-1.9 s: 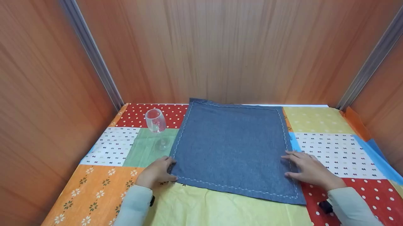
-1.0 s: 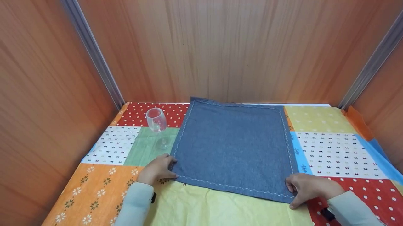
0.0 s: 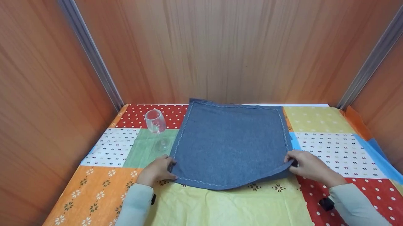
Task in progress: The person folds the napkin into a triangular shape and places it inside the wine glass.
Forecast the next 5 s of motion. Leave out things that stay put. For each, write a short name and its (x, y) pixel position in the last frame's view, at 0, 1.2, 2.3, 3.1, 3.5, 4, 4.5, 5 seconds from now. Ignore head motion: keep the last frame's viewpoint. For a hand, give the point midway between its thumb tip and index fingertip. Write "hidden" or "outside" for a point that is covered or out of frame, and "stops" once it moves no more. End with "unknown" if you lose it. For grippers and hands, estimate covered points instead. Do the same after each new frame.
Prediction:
right hand: (286, 166) (253, 133) (257, 135) (259, 135) (255, 127) (268, 133) (281, 138) (283, 141)

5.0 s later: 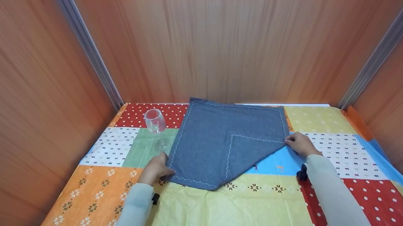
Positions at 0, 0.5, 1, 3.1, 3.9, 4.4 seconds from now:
blue-grey cloth napkin: (228, 141) (228, 141) (231, 141) (241, 145) (244, 146) (244, 147)
left hand: (168, 166) (168, 167) (170, 163) (192, 147) unknown
right hand: (284, 141) (284, 143) (289, 147) (297, 168) (299, 182) (285, 166)

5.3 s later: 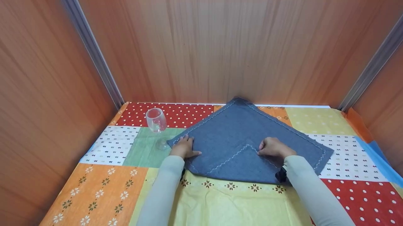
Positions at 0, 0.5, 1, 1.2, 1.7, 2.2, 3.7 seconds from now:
right hand: (257, 153) (254, 135) (256, 140) (259, 138) (258, 130) (266, 139) (300, 159)

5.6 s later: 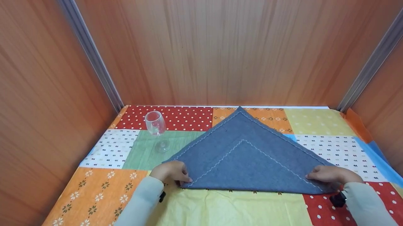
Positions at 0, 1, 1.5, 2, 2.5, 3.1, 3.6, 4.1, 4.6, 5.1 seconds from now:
blue-grey cloth napkin: (244, 159) (245, 159) (245, 159) (245, 159) (244, 159) (244, 156) (244, 153) stops
left hand: (184, 182) (169, 162) stops
right hand: (307, 178) (307, 177) (294, 166) (266, 149) (253, 144) (253, 135) (252, 125) (258, 136) (266, 141) (265, 133)

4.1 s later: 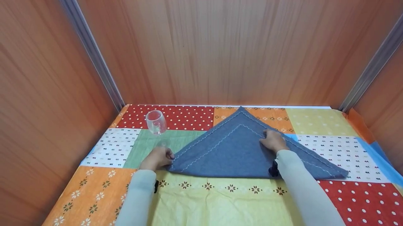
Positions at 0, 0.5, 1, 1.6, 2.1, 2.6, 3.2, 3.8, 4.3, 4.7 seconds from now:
blue-grey cloth napkin: (244, 152) (244, 152) (244, 150) (244, 150) (244, 150) (245, 150) (244, 151) (244, 157) (246, 164) (246, 165)
left hand: (170, 162) (170, 161) (169, 161) (170, 161) (169, 162) (169, 162) (169, 162) (166, 168) (164, 172) (166, 171)
right hand: (259, 136) (267, 141) (266, 133) (282, 145) (283, 148) (291, 149) (293, 150) (293, 157) (296, 163) (297, 165)

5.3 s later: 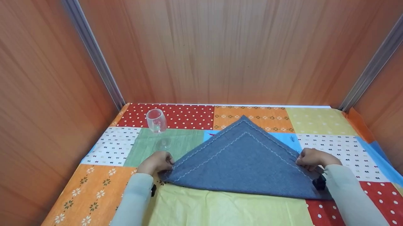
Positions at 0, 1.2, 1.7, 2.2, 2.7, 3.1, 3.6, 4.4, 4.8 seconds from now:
right hand: (297, 164) (257, 137) (257, 134) (258, 125) (260, 122) (262, 120) (268, 136) (271, 134) (273, 138)

